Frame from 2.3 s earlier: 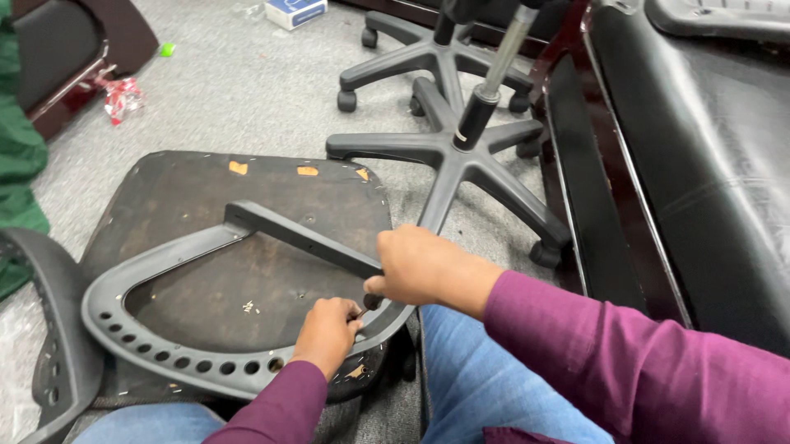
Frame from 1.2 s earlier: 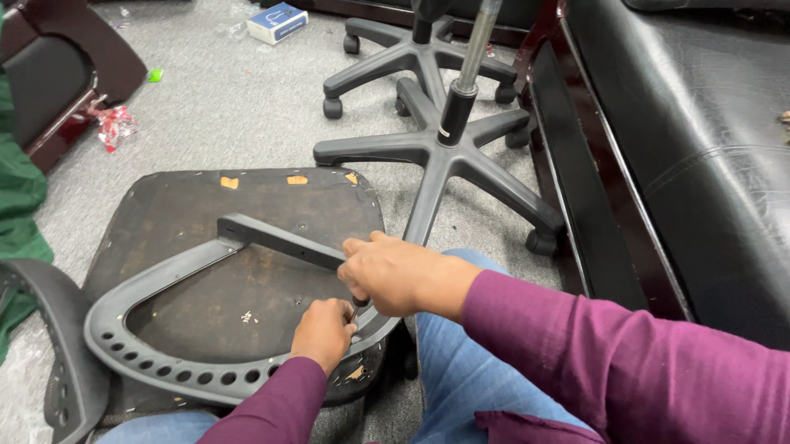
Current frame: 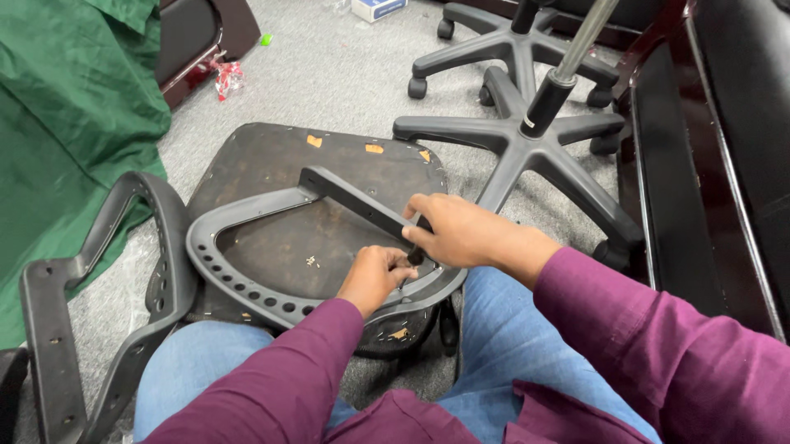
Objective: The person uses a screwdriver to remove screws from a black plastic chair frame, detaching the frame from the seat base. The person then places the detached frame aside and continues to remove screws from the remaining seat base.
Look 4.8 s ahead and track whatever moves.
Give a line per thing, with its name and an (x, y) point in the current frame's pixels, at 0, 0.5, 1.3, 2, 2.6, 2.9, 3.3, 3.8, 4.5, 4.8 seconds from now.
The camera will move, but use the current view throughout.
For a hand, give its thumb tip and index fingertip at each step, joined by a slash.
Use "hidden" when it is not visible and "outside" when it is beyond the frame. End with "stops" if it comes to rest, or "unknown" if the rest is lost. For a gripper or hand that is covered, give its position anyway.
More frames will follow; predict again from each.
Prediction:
black-handled screwdriver: (418, 247) (419, 241) (434, 243) (454, 247) (451, 248) (449, 247) (439, 251) (417, 279) stops
black plastic armrest frame with holes: (278, 201) (278, 201) (278, 201) (278, 201) (278, 201) (278, 201) (278, 201) (278, 201) (293, 192) (289, 195)
left hand: (414, 273)/(408, 273) (410, 278)/(408, 272) (396, 298)/(394, 289) (401, 293)/(396, 290) (401, 291)/(395, 291) (381, 270)/(377, 271) (320, 257)/(317, 253) (267, 263)/(211, 257) (309, 277)/(291, 288) (369, 294)/(377, 296)
right hand: (407, 234)/(411, 218) (412, 239)/(412, 215) (430, 236)/(438, 218) (472, 235)/(476, 235) (468, 234)/(472, 237) (468, 234)/(472, 236) (457, 241)/(462, 239) (430, 296)/(445, 277) (431, 299)/(441, 280) (428, 302)/(436, 282)

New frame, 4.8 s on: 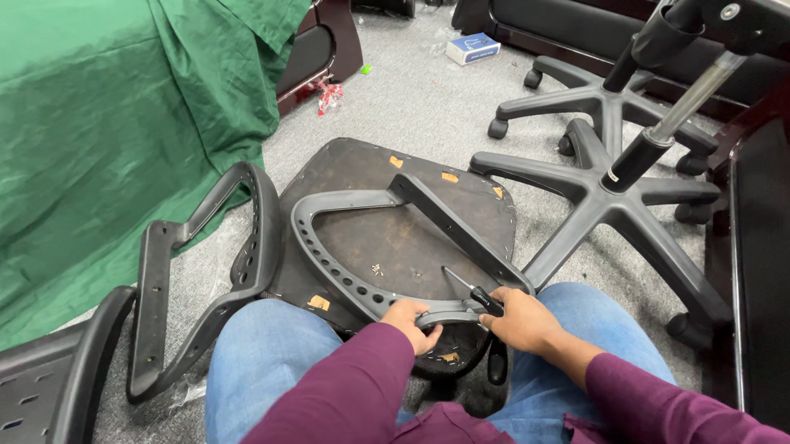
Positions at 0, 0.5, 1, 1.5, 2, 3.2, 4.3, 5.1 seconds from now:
black-handled screwdriver: (479, 295) (544, 241) (502, 250) (476, 261) (466, 272) (486, 264) (515, 271) (498, 266)
black plastic armrest frame with holes: (368, 199) (366, 182) (223, 144) (109, 221) (150, 218) stops
black plastic armrest frame with holes: (247, 274) (247, 274) (247, 274) (247, 274) (228, 285) (317, 212) (419, 239) (420, 234)
left hand: (423, 303)/(429, 307) (429, 281)/(434, 274) (294, 209)/(309, 204) (230, 214)/(209, 215) (244, 299)/(218, 300) (348, 161)/(320, 148) (417, 302)/(405, 285) (372, 268)/(365, 268)
right hand: (484, 319)/(493, 302) (532, 256)/(548, 257) (495, 267)/(502, 266) (473, 278)/(478, 284) (464, 289)/(469, 290) (480, 278)/(484, 286) (492, 276)/(493, 286) (479, 282)/(484, 287)

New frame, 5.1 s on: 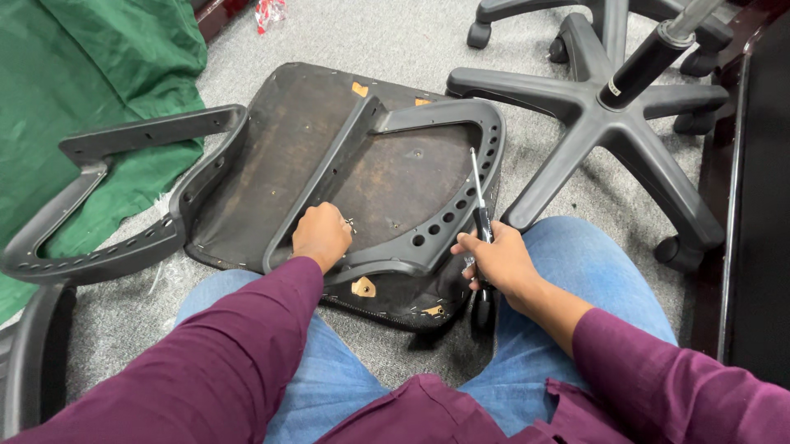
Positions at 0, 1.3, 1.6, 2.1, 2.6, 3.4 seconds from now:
black-handled screwdriver: (481, 217) (476, 230) (475, 231) (466, 231) (468, 230) (461, 230)
left hand: (346, 229)/(339, 229) (384, 213)/(387, 214) (405, 226)/(407, 225) (417, 227)/(416, 225) (413, 233)/(413, 232) (415, 233)/(406, 228)
right hand: (462, 236)/(467, 240) (460, 248)/(461, 251) (461, 246)/(460, 252) (454, 248)/(453, 253) (455, 247)/(453, 253) (459, 244)/(459, 256)

